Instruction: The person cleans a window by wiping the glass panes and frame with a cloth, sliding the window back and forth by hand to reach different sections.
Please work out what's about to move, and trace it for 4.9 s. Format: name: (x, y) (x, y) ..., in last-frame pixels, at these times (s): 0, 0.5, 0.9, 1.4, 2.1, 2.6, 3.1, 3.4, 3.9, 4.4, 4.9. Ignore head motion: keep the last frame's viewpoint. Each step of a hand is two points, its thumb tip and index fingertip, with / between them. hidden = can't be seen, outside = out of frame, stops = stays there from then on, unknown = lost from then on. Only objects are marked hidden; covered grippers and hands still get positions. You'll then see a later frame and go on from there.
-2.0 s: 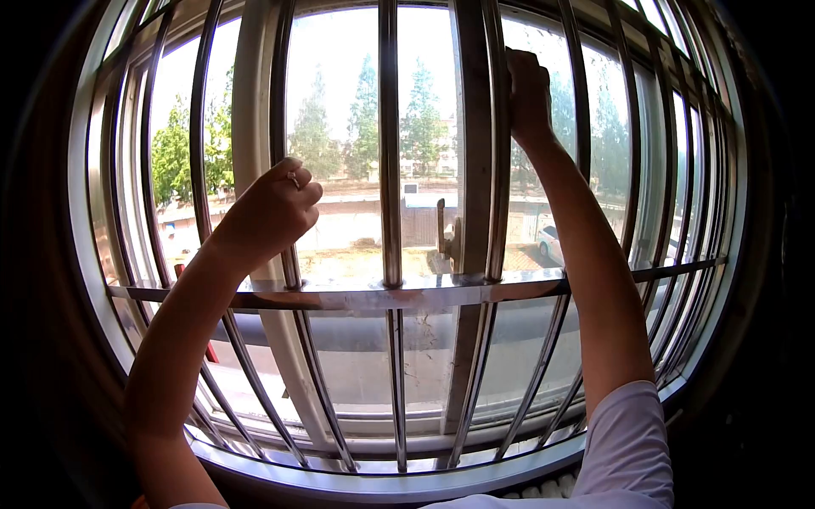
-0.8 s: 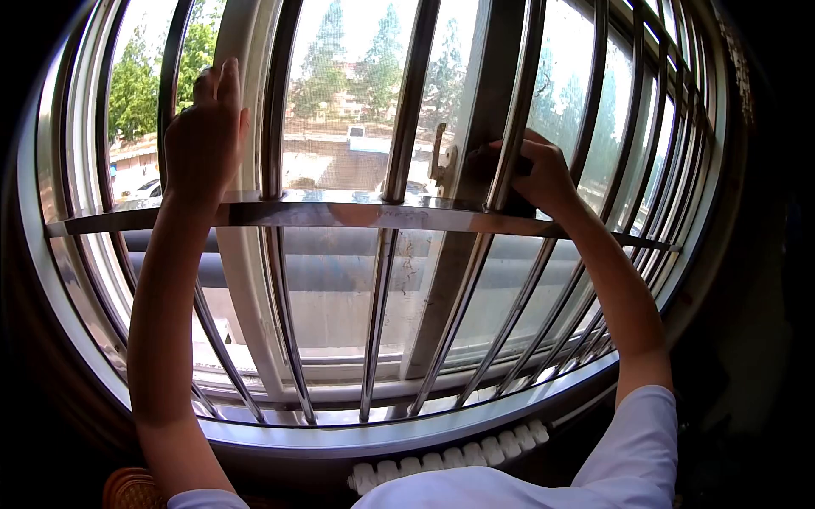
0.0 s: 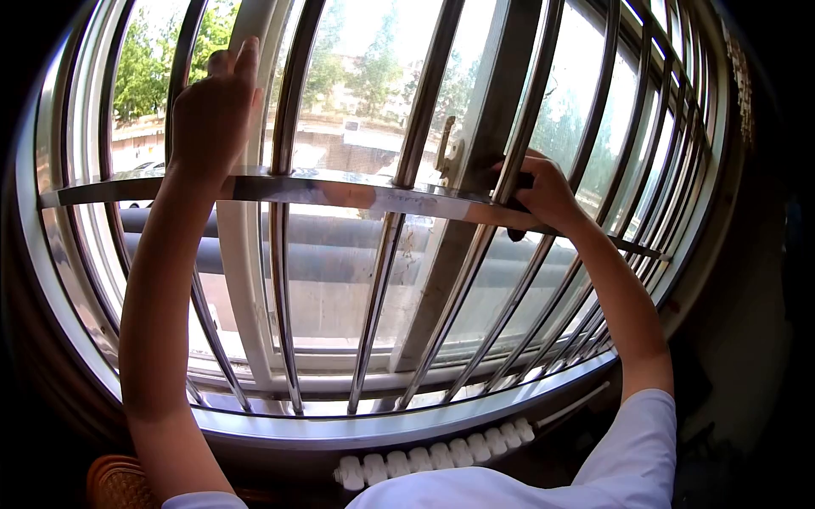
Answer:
dark brown cloth: (512, 188) (570, 134) (607, 106) (550, 182) (537, 204) (573, 122) (537, 296) (498, 253) (445, 256) (459, 245) (461, 256)
white-framed sliding window pane: (388, 150) (389, 149) (419, 148) (424, 149) (424, 152) (423, 153) (411, 161) (420, 161) (418, 166) (405, 219) (403, 223)
left hand: (251, 87)/(250, 36) (254, 90)/(259, 38) (297, 122)/(310, 56) (284, 124)/(305, 58) (278, 123)/(301, 59) (273, 119)/(293, 65) (273, 88)/(278, 60) (309, 117)/(309, 46) (302, 114)/(304, 51) (313, 115)/(312, 44) (288, 104)/(289, 67)
right hand: (510, 181)/(499, 160) (578, 118)/(589, 97) (621, 84)/(630, 66) (547, 156)/(541, 145) (543, 194)/(528, 185) (572, 99)/(570, 80) (547, 290)/(560, 281) (500, 243)/(511, 226) (446, 269)/(447, 249) (464, 240)/(469, 221) (477, 255)/(476, 232)

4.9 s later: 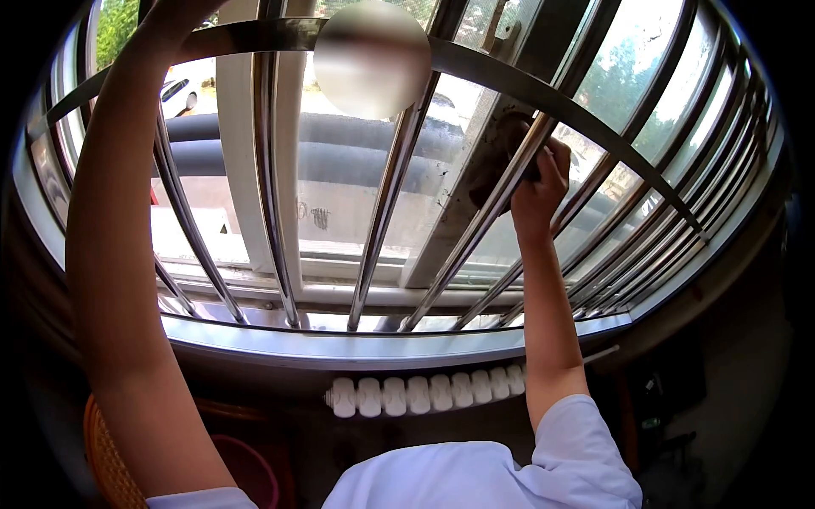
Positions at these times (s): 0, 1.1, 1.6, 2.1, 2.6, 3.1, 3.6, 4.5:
dark brown cloth: (500, 159) (514, 162) (510, 171) (501, 180) (493, 203) (478, 233) (484, 245) (471, 233)
white-framed sliding window pane: (433, 102) (446, 77) (433, 70) (432, 69) (437, 69) (441, 93) (442, 91) (453, 84)
left hand: outside (336, 3)/outside outside (314, 1)/outside outside (305, 7)/outside outside outside
right hand: (519, 162)/(523, 132) (508, 175)/(519, 144) (497, 186)/(513, 151) (488, 197)/(504, 165) (483, 208)/(492, 182) (474, 226)/(467, 208) (486, 233)/(485, 211) (472, 217)/(470, 196)

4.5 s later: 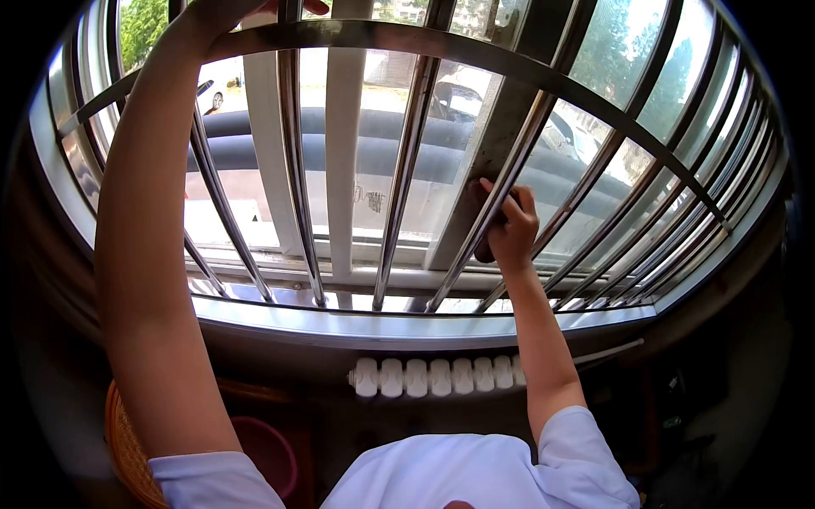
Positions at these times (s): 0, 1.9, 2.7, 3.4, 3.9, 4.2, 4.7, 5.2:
dark brown cloth: (486, 216) (501, 227) (498, 225) (493, 212) (509, 207) (494, 215) (479, 285) (527, 171)
white-framed sliding window pane: (458, 76) (462, 89) (449, 78) (445, 74) (448, 80) (452, 84) (471, 89) (472, 89)
left hand: outside outside outside outside outside outside outside (415, 190)/(347, 152)
right hand: (488, 201)/(485, 181) (496, 212)/(504, 200) (496, 213)/(503, 202) (489, 218)/(493, 206) (502, 206)/(510, 191) (484, 214)/(488, 207) (475, 273)/(483, 258) (515, 187)/(530, 165)

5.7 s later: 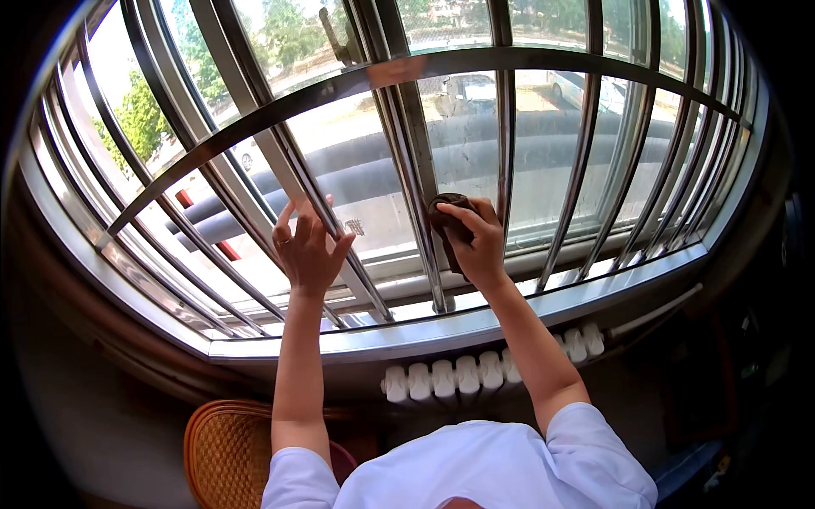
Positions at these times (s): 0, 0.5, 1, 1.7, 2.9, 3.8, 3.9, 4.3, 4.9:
dark brown cloth: (448, 223) (450, 220) (445, 186) (463, 230) (435, 162) (430, 162) (415, 104) (426, 166) (427, 97)
white-framed sliding window pane: (369, 102) (333, 109) (314, 121) (328, 115) (336, 113) (340, 105) stops
left hand: (356, 231)/(329, 202) (302, 253)/(272, 226) (284, 239)/(270, 216) (276, 230)/(229, 233) (274, 239)/(268, 245) (282, 245)/(273, 218) stops
right hand: (448, 224)/(442, 206) (449, 218)/(449, 195) (445, 189)/(444, 169) (460, 231)/(463, 214) (443, 180)/(427, 152) (433, 177)/(416, 161) (423, 128)/(404, 102) (432, 187)/(418, 172) (417, 129)/(403, 93)

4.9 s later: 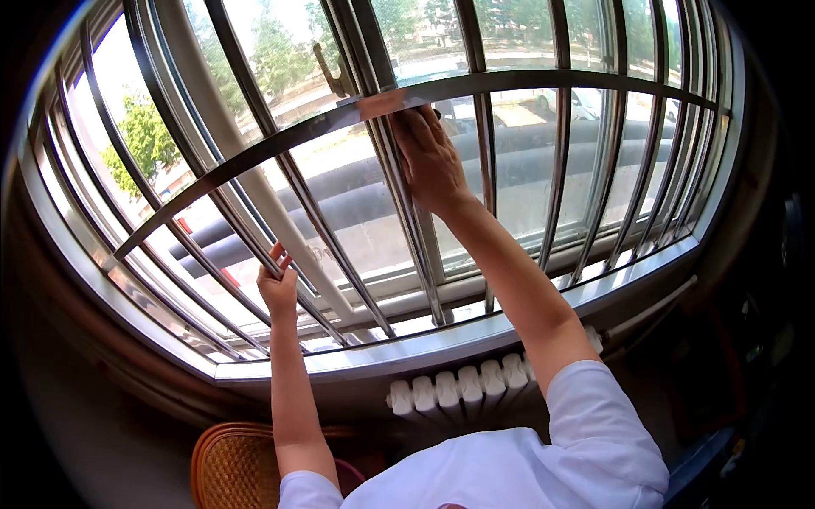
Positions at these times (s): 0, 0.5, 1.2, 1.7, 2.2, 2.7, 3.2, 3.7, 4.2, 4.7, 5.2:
dark brown cloth: (414, 125) (420, 131) (411, 135) (441, 262) (453, 287) (474, 299) (504, 298) (536, 304) (460, 214) (392, 119) (410, 249)
white-framed sliding window pane: (334, 134) (335, 135) (335, 136) (334, 133) (374, 125) (454, 113) (460, 109) (523, 109) (542, 110) (556, 98) (556, 98)
left hand: (291, 271)/(282, 243) (291, 272)/(281, 244) (291, 271)/(282, 245) (291, 272)/(285, 246) (311, 271)/(275, 262) (355, 256)/(342, 235) (423, 240)/(365, 223) (424, 240)/(423, 210) (439, 243)/(439, 207) (427, 302)/(418, 280) (401, 335)/(400, 320)
right hand: (407, 154)/(393, 122) (416, 166)/(396, 139) (421, 162)/(403, 135) (449, 277)/(435, 263) (462, 294)/(452, 278) (484, 305)/(477, 289) (512, 302)/(508, 287) (545, 308)/(541, 294) (478, 220)/(471, 193) (390, 129)/(383, 110) (417, 260)/(397, 253)

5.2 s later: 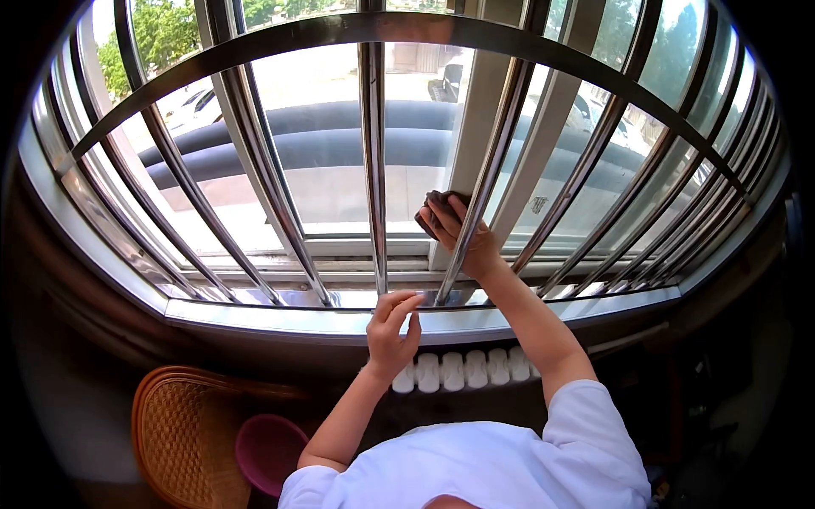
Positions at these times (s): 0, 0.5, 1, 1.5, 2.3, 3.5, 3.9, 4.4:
dark brown cloth: (441, 214) (438, 263) (451, 271) (496, 314) outside hidden (507, 1) outside
left hand: (413, 313)/(420, 297) (350, 370)/(353, 357) (329, 393)/(330, 380) (418, 351)/(422, 327) outside unknown
right hand: (443, 228)/(425, 214) (447, 276)/(424, 267) (458, 293)/(449, 284) (507, 287)/(494, 280) (606, 163)/(632, 131) (559, 177)/(582, 140) (560, 174)/(585, 137) (558, 168)/(584, 133)

